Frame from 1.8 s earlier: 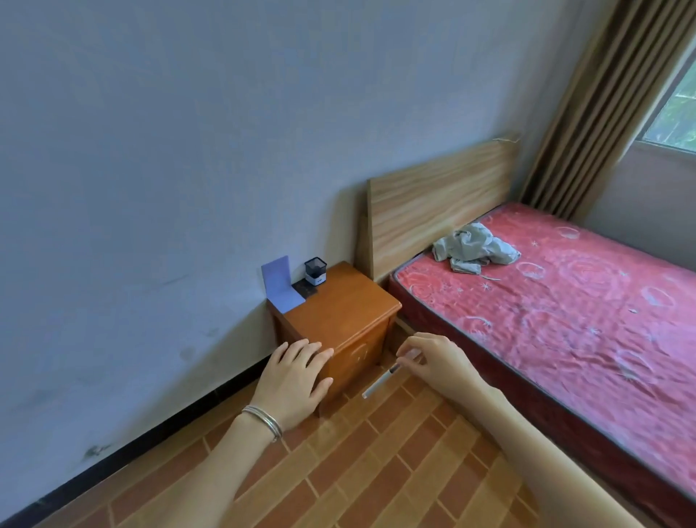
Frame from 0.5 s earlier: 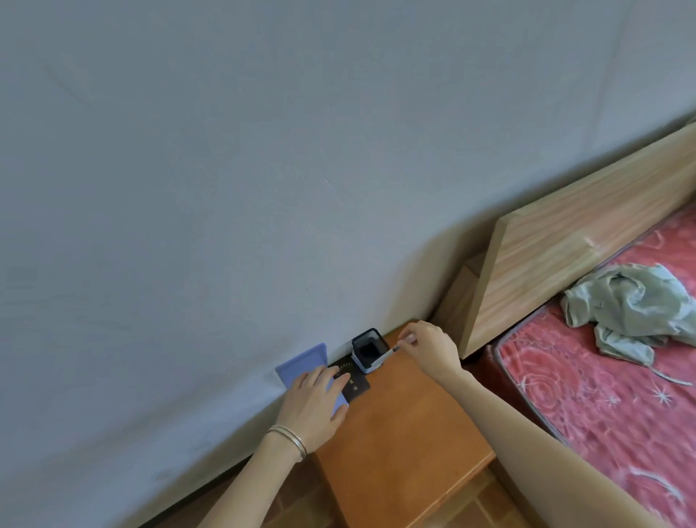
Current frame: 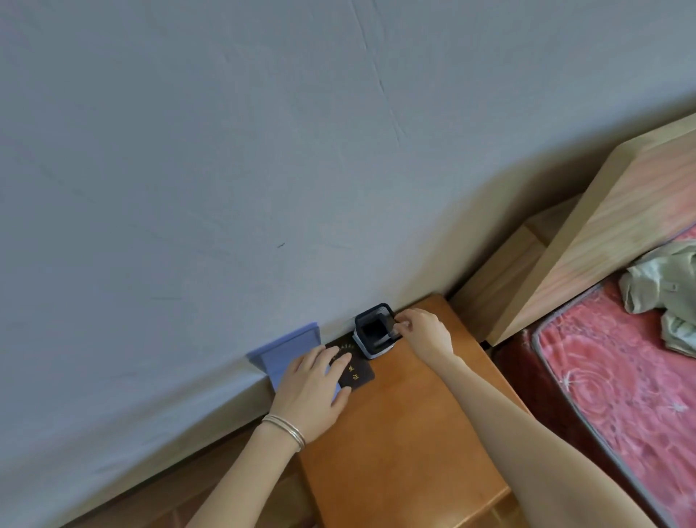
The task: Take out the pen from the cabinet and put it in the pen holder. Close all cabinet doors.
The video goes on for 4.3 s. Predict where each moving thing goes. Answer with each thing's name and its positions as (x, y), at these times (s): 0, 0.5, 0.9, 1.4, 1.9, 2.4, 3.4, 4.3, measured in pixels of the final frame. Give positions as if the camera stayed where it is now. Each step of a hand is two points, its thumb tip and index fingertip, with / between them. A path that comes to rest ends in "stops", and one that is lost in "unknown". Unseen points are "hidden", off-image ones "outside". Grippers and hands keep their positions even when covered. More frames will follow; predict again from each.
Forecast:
slim pen: (389, 326) (408, 334) (408, 334) (408, 334) hidden hidden hidden hidden
left hand: (346, 386)/(344, 367) (417, 325)/(403, 305) outside unknown
right hand: (399, 323)/(397, 320) (478, 301)/(470, 269) outside unknown

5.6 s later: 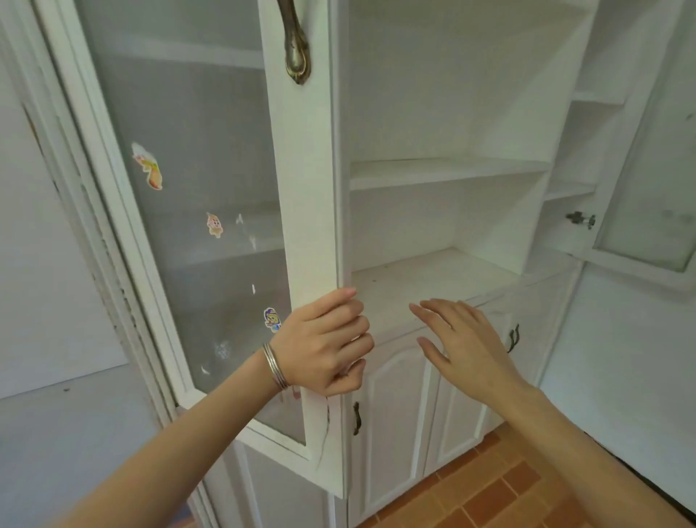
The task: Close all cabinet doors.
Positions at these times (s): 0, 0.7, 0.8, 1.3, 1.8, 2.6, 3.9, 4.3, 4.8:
white glass-paned cabinet door with scattered stickers and a cracked frame: (217, 218) (280, 183) (281, 182) (274, 181) (278, 181) hidden hidden hidden hidden
left hand: (361, 343)/(354, 334) (369, 255)/(373, 247) (366, 251)/(371, 244) (352, 243)/(355, 233) (348, 241)/(341, 237) (465, 277)/(461, 272) outside outside outside
right hand: (421, 335)/(415, 308) (430, 260)/(422, 246) (421, 253)/(413, 239) (386, 205)/(381, 177) (380, 198)/(378, 174) (507, 295)/(501, 268) outside outside outside

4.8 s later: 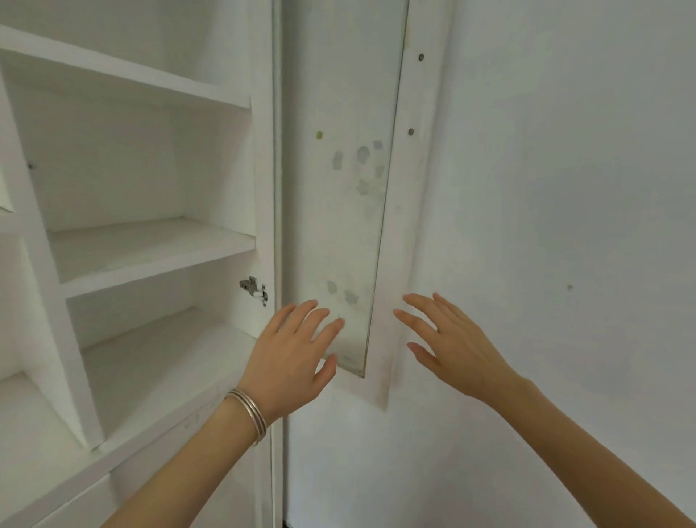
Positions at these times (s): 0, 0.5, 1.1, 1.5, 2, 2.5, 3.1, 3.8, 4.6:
white glass-paned cabinet door with a cluster of stickers: (348, 185) (352, 181) (347, 207) (283, 193) (195, 185) (185, 194) (181, 191) (174, 193) (167, 199)
left hand: (333, 351)/(331, 326) (346, 291)/(337, 270) (273, 280)/(260, 261) (126, 287)/(117, 261) outside outside outside outside outside
right hand: (408, 339)/(399, 310) (391, 262)/(377, 249) (357, 282)/(333, 273) (241, 307)/(211, 304) (62, 316)/(29, 306) (35, 310)/outside (22, 314)/(4, 296) (19, 312)/outside (12, 297)/(2, 281)

